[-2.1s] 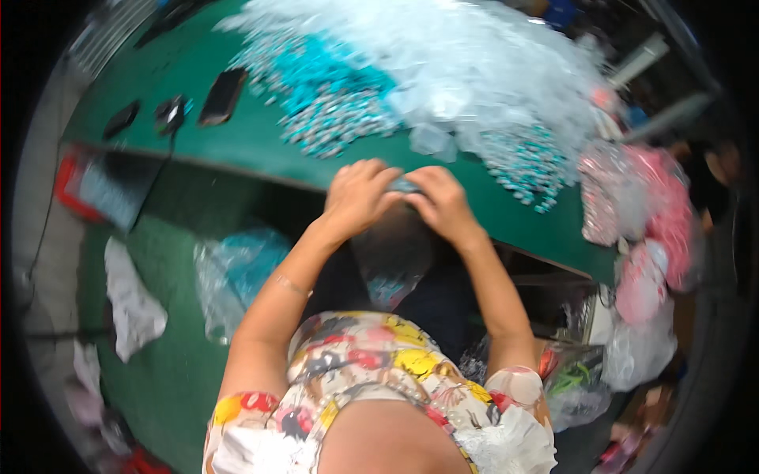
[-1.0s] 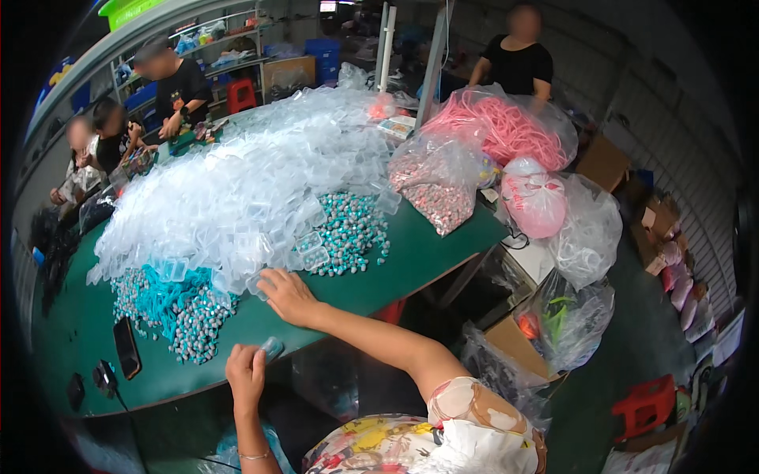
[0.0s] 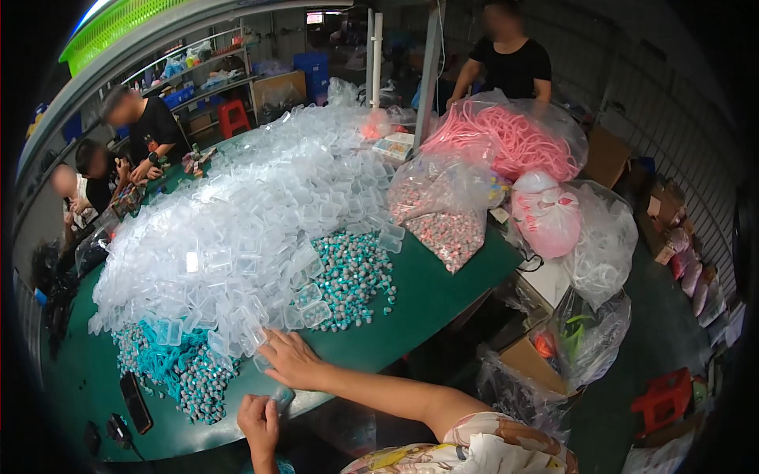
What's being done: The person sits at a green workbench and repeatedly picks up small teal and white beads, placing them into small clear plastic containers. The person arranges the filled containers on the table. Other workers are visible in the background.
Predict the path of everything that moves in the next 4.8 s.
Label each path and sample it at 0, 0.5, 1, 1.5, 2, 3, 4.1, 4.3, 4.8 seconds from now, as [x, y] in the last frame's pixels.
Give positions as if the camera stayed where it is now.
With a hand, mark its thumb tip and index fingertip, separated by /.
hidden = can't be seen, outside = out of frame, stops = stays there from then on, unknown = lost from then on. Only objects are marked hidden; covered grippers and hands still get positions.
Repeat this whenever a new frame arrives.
small clear plastic container: [282, 397] [282, 399] [282, 399] [282, 399] [283, 399] [288, 397] [287, 396] [295, 408] hidden
small clear plastic container: [263, 361] [263, 361] [263, 361] [263, 361] [263, 361] [261, 355] [268, 380] stops
left hand: [272, 401]/[270, 402] [272, 402]/[270, 403] [274, 403]/[271, 403] [273, 402]/[271, 402] [274, 402]/[272, 403] [280, 399]/[276, 400] [279, 399]/[274, 399] [289, 413]/[284, 410] [355, 429]/[343, 433]
right hand: [269, 371]/[261, 346] [269, 376]/[261, 348] [269, 376]/[261, 348] [268, 375]/[261, 348] [267, 377]/[259, 348] [280, 357]/[271, 343] [276, 347]/[267, 340] stops

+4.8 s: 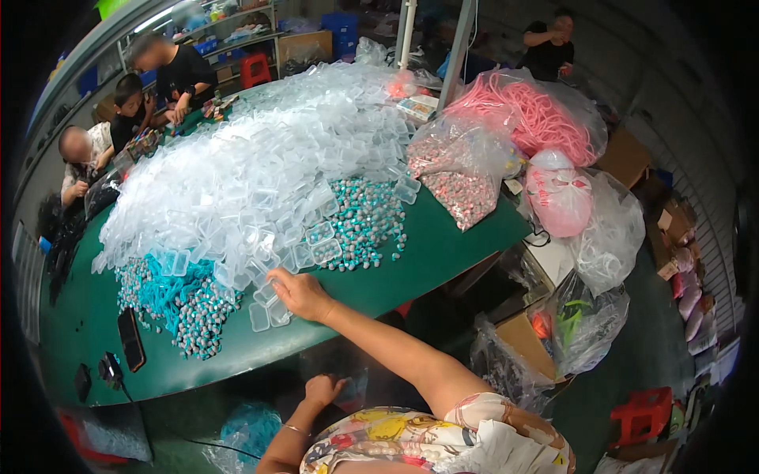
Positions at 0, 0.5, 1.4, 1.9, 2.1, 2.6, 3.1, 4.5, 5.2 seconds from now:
small clear plastic container: [268, 294] [265, 295] [268, 294] [268, 292] [268, 294] [269, 295] [268, 295] [303, 314] [306, 313]
left hand: [346, 382]/[333, 386] [344, 386]/[342, 379] [219, 329]/[214, 322] [222, 330]/[218, 326] [223, 331]/[220, 326] [224, 332]/[222, 324] [227, 333]/[224, 327] [268, 333]/[262, 325] [305, 323]/[299, 320]
right hand: [273, 285]/[269, 275] [272, 286]/[268, 276] [274, 284]/[271, 274] [274, 283]/[272, 275] [274, 283]/[270, 274] [273, 288]/[270, 277] [273, 288]/[269, 277] [335, 262]/[335, 256] [334, 302]/[335, 298]

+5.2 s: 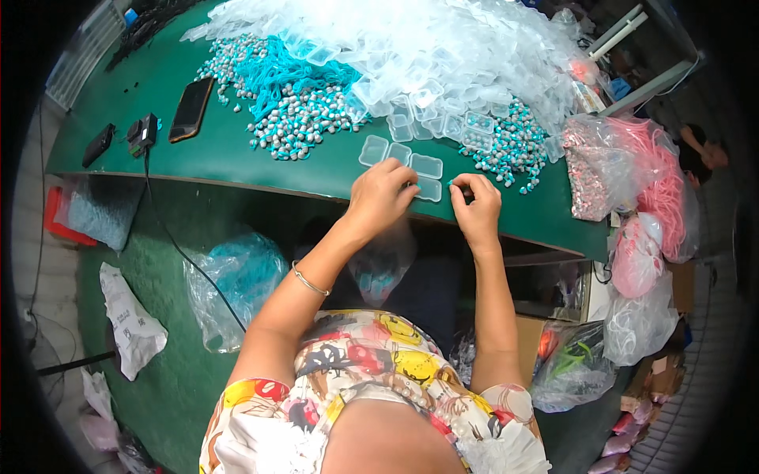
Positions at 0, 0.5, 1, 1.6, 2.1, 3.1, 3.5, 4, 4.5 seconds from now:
teal cord bundle: hidden hidden hidden hidden hidden [429, 178] [420, 189] [425, 191] [415, 191]
left hand: [414, 187]/[410, 181] [421, 197]/[417, 176] [421, 198]/[422, 171] [421, 200]/[418, 177] [423, 201]/[421, 178] [417, 203]/[415, 175] [415, 205]/[413, 176] [417, 206]/[415, 177] [407, 204]/[409, 162]
right hand: [449, 188]/[454, 186] [431, 191]/[434, 188] [436, 197]/[433, 192] [388, 121]/[385, 117] [350, 78]/[349, 77] [446, 184]/[443, 174] [434, 191]/[433, 184] [442, 177]/[441, 168] [422, 175]/[427, 164]

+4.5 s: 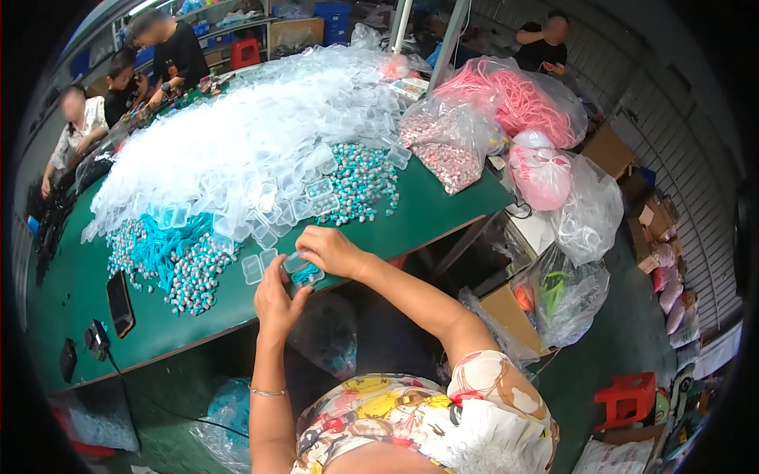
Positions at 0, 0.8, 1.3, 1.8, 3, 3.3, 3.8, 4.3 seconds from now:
small clear plastic container: [302, 269] [319, 257] [303, 264] [287, 270] [292, 276] [302, 276] hidden hidden
left hand: [307, 288]/[285, 257] [319, 268]/[309, 272] [326, 249]/[319, 253] [279, 274]/[276, 267] [281, 279]/[281, 274] [294, 281]/[289, 278] [353, 347]/[342, 341] [221, 307]/[214, 302]
right hand: [304, 259]/[301, 249] [319, 264]/[316, 259] [323, 261]/[323, 258] [288, 282]/[285, 269] [292, 284]/[295, 272] [302, 283]/[305, 272] [312, 267]/[310, 265] [291, 266]/[284, 261]

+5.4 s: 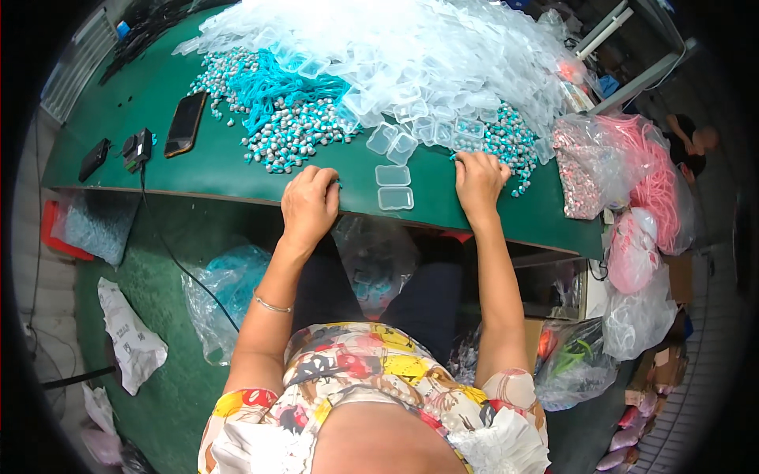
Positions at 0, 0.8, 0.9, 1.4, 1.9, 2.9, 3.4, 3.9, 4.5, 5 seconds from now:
right hand: [458, 163]/[459, 156] [448, 159]/[448, 160] [448, 159]/[447, 160] [446, 161]/[444, 154] [439, 164]/[439, 157] stops

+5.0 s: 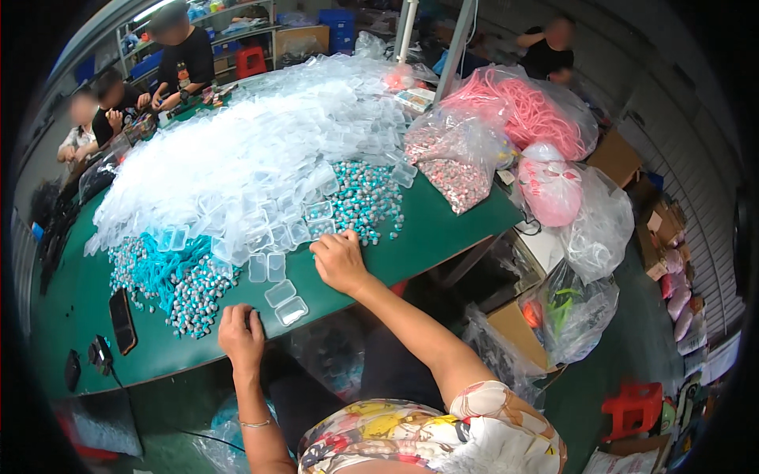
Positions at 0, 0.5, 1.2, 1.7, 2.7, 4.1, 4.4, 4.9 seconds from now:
left hand: [251, 312]/[248, 310] [249, 314]/[246, 310] [247, 313]/[244, 309] [240, 301]/[236, 294] [243, 294]/[235, 293] [247, 307]/[244, 302] stops
right hand: [317, 256]/[313, 251] [316, 255]/[314, 252] [313, 258]/[309, 254] [316, 273]/[315, 269] [301, 269]/[303, 263] unknown

